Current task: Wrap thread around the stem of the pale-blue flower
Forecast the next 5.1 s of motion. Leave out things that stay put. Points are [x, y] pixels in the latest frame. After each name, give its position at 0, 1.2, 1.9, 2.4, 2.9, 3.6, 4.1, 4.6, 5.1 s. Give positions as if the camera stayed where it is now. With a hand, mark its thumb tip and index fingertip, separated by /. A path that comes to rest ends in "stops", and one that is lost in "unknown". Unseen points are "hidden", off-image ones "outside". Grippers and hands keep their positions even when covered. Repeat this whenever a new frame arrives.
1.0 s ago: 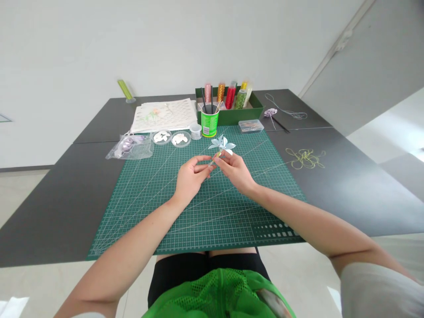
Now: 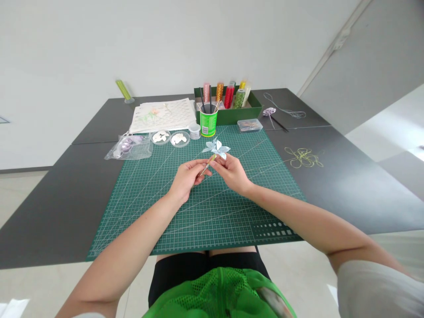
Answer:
pale-blue flower with stem: [215, 154] [220, 151] [217, 147] [209, 143] [212, 145] [212, 145] [220, 155] [235, 179] [237, 180]
left hand: [206, 167]/[213, 162] [212, 162]/[216, 164] [208, 159]/[212, 161] [202, 156]/[203, 158] [203, 157]/[200, 162] [202, 159]/[204, 159] [206, 165]/[208, 169] [219, 181]/[219, 181] [219, 182]/[221, 184]
right hand: [208, 161]/[210, 165] [213, 158]/[212, 161] [212, 159]/[210, 160] [217, 165]/[211, 168] [218, 165]/[213, 168] [217, 166]/[213, 169] [222, 164]/[218, 167] [224, 158]/[223, 161] [222, 160]/[222, 161]

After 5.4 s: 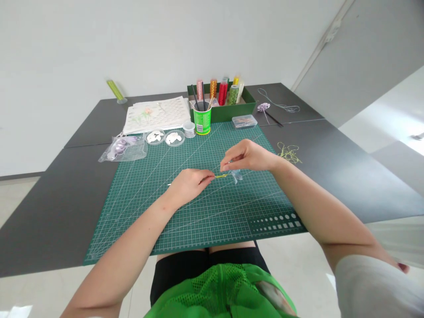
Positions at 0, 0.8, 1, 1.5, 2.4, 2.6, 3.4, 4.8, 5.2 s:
pale-blue flower with stem: [232, 176] [233, 180] [234, 181] [224, 162] [213, 148] [213, 148] [211, 151] stops
left hand: [213, 177]/[217, 180] [215, 180]/[216, 181] [216, 180]/[217, 182] [208, 169]/[215, 166] [203, 161]/[207, 159] [204, 161]/[202, 155] [203, 161]/[206, 163] [201, 159]/[202, 163] [197, 161]/[203, 163]
right hand: [221, 171]/[220, 172] [214, 157]/[215, 159] [215, 159]/[216, 160] [216, 165]/[218, 168] [205, 154]/[206, 158] [204, 155]/[206, 158] [202, 159]/[203, 161] stops

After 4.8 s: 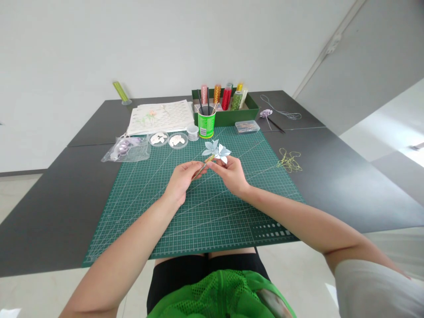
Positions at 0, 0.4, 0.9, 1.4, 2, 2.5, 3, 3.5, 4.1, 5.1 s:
left hand: [205, 163]/[206, 166] [201, 164]/[207, 166] [195, 162]/[198, 165] [208, 168]/[209, 165] [207, 165]/[207, 170] [209, 168]/[211, 169] [208, 167]/[208, 174] [213, 164]/[214, 175] [211, 165]/[212, 179] [208, 162]/[209, 173]
right hand: [207, 162]/[209, 167] [205, 163]/[208, 167] [207, 163]/[213, 169] [210, 160]/[222, 167] [210, 159]/[223, 168] [211, 160]/[221, 166] [210, 160]/[217, 167] [211, 160]/[215, 165] [209, 162]/[215, 168] [209, 160]/[211, 168]

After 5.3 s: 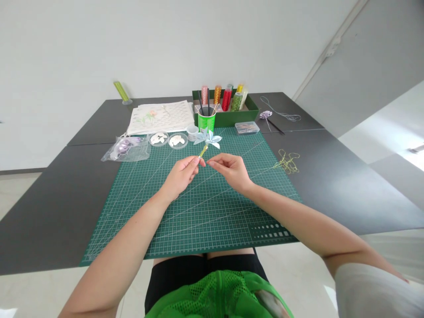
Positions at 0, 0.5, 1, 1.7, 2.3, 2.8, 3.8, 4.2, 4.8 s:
pale-blue flower with stem: [207, 143] [212, 152] [229, 187] [230, 178] [204, 144] [214, 156] [233, 181] [220, 154] [209, 145]
left hand: [200, 157]/[203, 167] [201, 165]/[201, 168] [215, 188]/[212, 195] [214, 182]/[213, 188] [196, 159]/[197, 155] [202, 168]/[204, 170] [218, 186]/[213, 191] [208, 167]/[210, 164] [203, 159]/[203, 161]
right hand: [208, 162]/[208, 166] [217, 172]/[215, 176] [216, 171]/[218, 176] [213, 168]/[216, 173] [212, 171]/[209, 175] [213, 175]/[209, 181] [213, 163]/[210, 166] unknown

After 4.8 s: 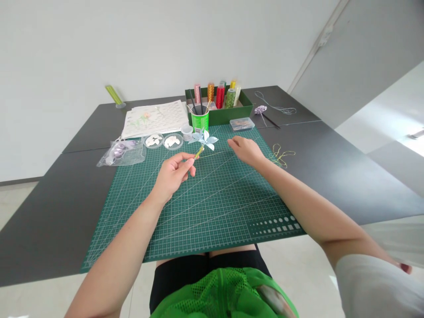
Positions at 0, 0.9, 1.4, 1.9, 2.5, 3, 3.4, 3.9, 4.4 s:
pale-blue flower with stem: [203, 144] [201, 144] [212, 162] [231, 188] [224, 169] [200, 142] [191, 135] [193, 138] [201, 144]
yellow-green thread: [279, 156] [274, 159] [278, 156] [280, 157] [276, 158] [278, 157] [280, 151] [290, 153] [299, 149]
left hand: [197, 159]/[198, 161] [194, 159]/[196, 160] [203, 173]/[204, 177] [217, 192]/[213, 199] [210, 176]/[208, 183] [195, 158]/[197, 156] [186, 152]/[190, 150] [188, 154]/[192, 152] [195, 158]/[197, 157]
right hand: [225, 141]/[228, 147] [207, 168]/[201, 170] [211, 163]/[205, 170] [211, 155]/[204, 157] [213, 164]/[213, 168] [218, 161]/[214, 164] [275, 127]/[273, 130] [302, 126]/[304, 114] [202, 160]/[193, 156]

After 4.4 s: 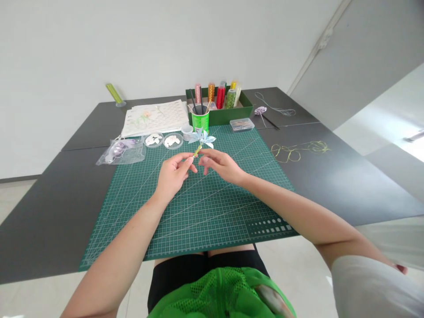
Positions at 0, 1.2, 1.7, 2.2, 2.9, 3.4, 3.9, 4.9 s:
pale-blue flower with stem: [201, 144] [223, 173] [234, 186] [212, 152] [193, 136] [200, 141] [215, 155] [210, 163]
left hand: [195, 158]/[197, 156] [208, 179]/[207, 185] [218, 190]/[216, 197] [199, 164]/[200, 167] [188, 153]/[191, 152] [195, 157]/[197, 157] [204, 166]/[208, 166] [198, 175]/[201, 175]
right hand: [202, 159]/[193, 155] [214, 155]/[207, 161] [210, 154]/[205, 157] [212, 159]/[212, 165] [222, 140]/[217, 153] [247, 132]/[248, 132] [208, 162]/[196, 158] [213, 185]/[203, 185]

